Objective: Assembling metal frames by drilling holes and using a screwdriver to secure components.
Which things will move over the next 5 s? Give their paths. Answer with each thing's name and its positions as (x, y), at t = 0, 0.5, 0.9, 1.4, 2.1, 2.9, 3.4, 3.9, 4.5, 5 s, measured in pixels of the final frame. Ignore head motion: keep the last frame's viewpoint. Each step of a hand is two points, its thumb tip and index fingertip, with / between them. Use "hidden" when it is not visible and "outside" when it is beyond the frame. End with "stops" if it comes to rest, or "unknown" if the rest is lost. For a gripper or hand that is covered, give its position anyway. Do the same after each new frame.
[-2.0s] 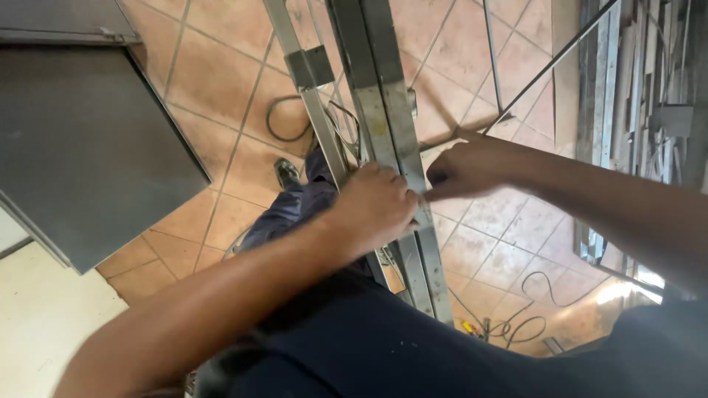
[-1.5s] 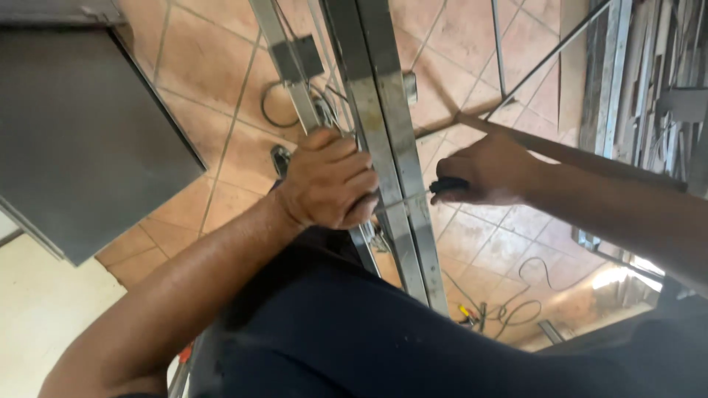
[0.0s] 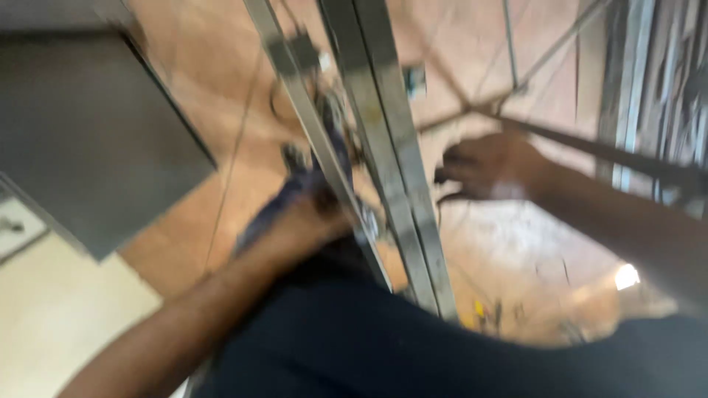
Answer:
black-handled screwdriver: (440, 177) (438, 194) (432, 189) (430, 184) (429, 191) (436, 186) (429, 184) (433, 183) (431, 189) (430, 193)
left hand: (360, 201)/(338, 189) (375, 226)/(370, 218) (369, 210)/(362, 219) (366, 212)/(360, 214) (371, 216)/(361, 204) (372, 234)/(364, 223) (369, 208)/(363, 199) (367, 212)/(364, 208) (364, 210)/(355, 211) (363, 213)/(360, 213)
right hand: (439, 196)/(435, 178) (440, 208)/(438, 194) (429, 194)/(434, 172) (430, 195)/(433, 174) (429, 192)/(435, 193) (442, 203)/(442, 191) (426, 190)/(441, 181) (428, 192)/(433, 173) (434, 196)/(427, 176) (436, 202)/(430, 185)

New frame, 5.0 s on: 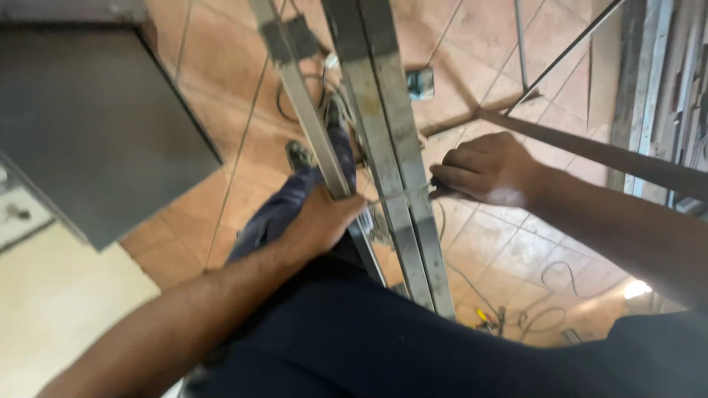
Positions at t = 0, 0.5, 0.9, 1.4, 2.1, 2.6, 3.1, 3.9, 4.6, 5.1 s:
black-handled screwdriver: (434, 184) (435, 178) (434, 171) (433, 172) (434, 174) (447, 225) (384, 247) (459, 197) (428, 181) (432, 175)
left hand: (362, 203)/(360, 203) (364, 205)/(358, 209) (364, 200)/(360, 203) (359, 195)/(358, 183) (371, 196)/(368, 191) (380, 200)/(366, 186) (379, 205)/(368, 197) (387, 196)/(361, 178) (371, 202)/(353, 197) (362, 203)/(348, 197)
right hand: (439, 194)/(434, 176) (446, 195)/(437, 171) (432, 179)/(443, 179) (437, 183)/(446, 186) (435, 180)/(440, 181) (458, 248)/(443, 229) (408, 271)/(401, 253) (456, 211)/(450, 192) (432, 187)/(436, 166) (433, 196)/(444, 174)

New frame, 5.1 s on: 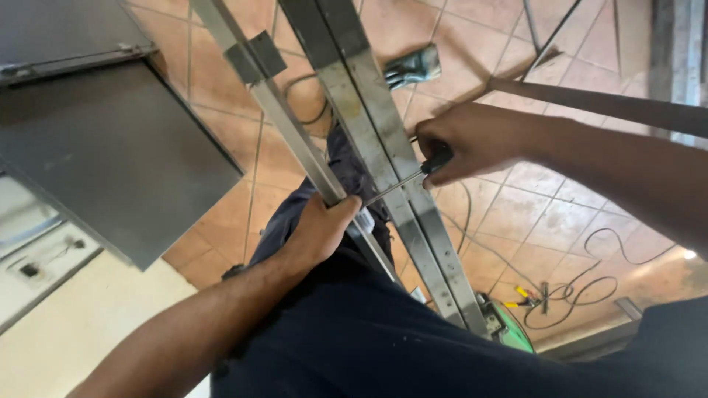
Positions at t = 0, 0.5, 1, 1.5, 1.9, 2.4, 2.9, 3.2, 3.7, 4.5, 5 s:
black-handled screwdriver: (427, 167) (425, 166) (424, 179) (425, 175) (419, 175) (423, 178) (448, 201) (447, 202) (447, 207) (443, 210) (437, 202)
right hand: (430, 189)/(440, 163) (424, 177)/(446, 170) (424, 172)/(437, 169) (423, 189)/(416, 163) (420, 178)/(441, 171) (429, 172)/(443, 172) (450, 215)/(446, 190) (447, 215)/(443, 189) (446, 218)/(450, 196) (443, 217)/(447, 200) (439, 197)/(456, 207)

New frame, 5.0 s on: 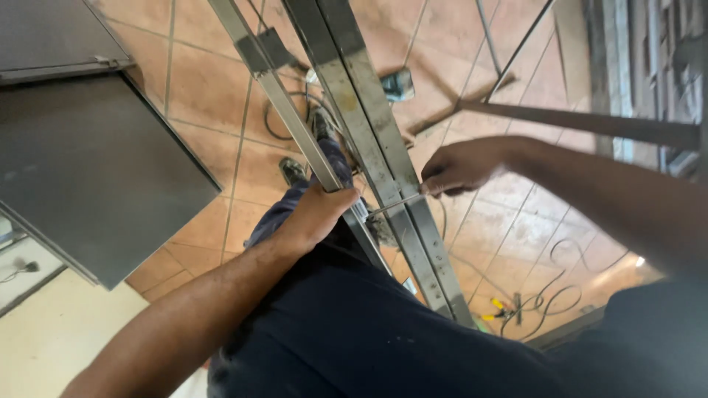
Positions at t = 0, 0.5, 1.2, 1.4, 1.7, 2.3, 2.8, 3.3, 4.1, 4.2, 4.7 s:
black-handled screwdriver: (421, 193) (508, 162) outside outside outside outside outside outside outside outside outside
hinged gray metal door panel: hidden hidden (548, 326) (548, 326) (548, 326) (548, 326) (548, 326) (548, 326) (548, 326) (548, 326) (567, 301)
small metal hinge bracket: (409, 286) (409, 286) (409, 286) (412, 287) (427, 263) (399, 388) outside outside outside hidden hidden
left hand: (361, 192)/(349, 188) (364, 229)/(327, 200) (328, 397)/(332, 372) (385, 342)/(411, 319) (420, 317)/(434, 298) outside outside outside outside outside outside
right hand: (423, 189)/(439, 197) (499, 177)/(507, 164) outside/(352, 387) outside outside outside outside outside outside outside outside

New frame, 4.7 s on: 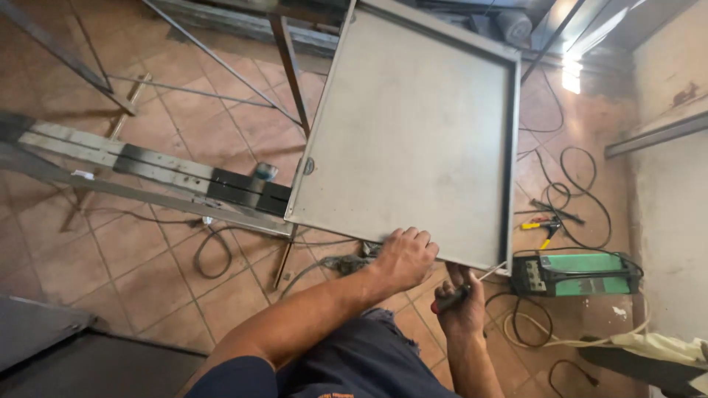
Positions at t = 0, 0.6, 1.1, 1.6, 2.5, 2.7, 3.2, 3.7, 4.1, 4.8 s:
black-handled screwdriver: (459, 293) (380, 255) (248, 194) (137, 220) (105, 221) (79, 218) (71, 213) (69, 233) (35, 242) outside
hinged gray metal door panel: (415, 138) (370, 39) (310, 41) (148, 60) (237, 120) (241, 123) (227, 109) (223, 87) stops
left hand: (432, 266)/(428, 253) (324, 192)/(312, 174) (98, 132)/(107, 87) outside (36, 94)/(64, 124) (53, 111)/(69, 138) (41, 159)/(49, 145) (54, 198)/(47, 171) (36, 244)/(54, 233) outside
right hand: (471, 270)/(464, 260) (356, 256)/(350, 206) (234, 199)/(257, 201) (126, 227)/(126, 218) (96, 213)/(119, 201) (71, 210)/(94, 200) (63, 210)/(81, 199) (73, 248)/(75, 227) (36, 258)/(43, 238) outside

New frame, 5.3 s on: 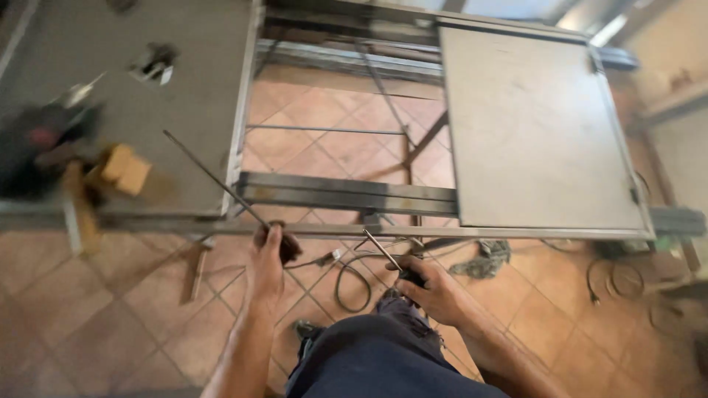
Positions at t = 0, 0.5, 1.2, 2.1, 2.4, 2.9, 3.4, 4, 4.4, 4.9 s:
black-handled screwdriver: (403, 271) (550, 211) (566, 178) (556, 192) (556, 192) (556, 192) hidden hidden hidden hidden
long thin round file: (219, 182) (502, 161) (559, 140) (533, 163) (533, 163) (533, 163) hidden hidden hidden hidden
wooden-handled hammer: (75, 199) (75, 199) (75, 199) (75, 199) (75, 199) (75, 199) (75, 199) (75, 199) (91, 175) (129, 152)
small cardboard box of screws: (122, 170) (122, 170) (122, 170) (122, 170) (122, 170) (122, 170) (122, 170) (122, 170) (122, 170) (153, 149)
left hand: (279, 226)/(288, 232) (501, 219)/(493, 223) (560, 211)/(541, 209) (343, 263)/(349, 265) (377, 260)/(382, 260) (378, 224)/(381, 223) (260, 218)/(264, 215) (77, 170)/(86, 164) (95, 185)/(73, 148) (110, 162)/(109, 138)
right hand: (400, 281)/(389, 267) (538, 226)/(536, 208) (538, 196)/(546, 177) (417, 232)/(421, 222) (433, 241)/(435, 233) (431, 216)/(426, 209) (344, 203)/(338, 197) (263, 212)/(262, 205) (254, 211)/(254, 202) (261, 223)/(259, 211)

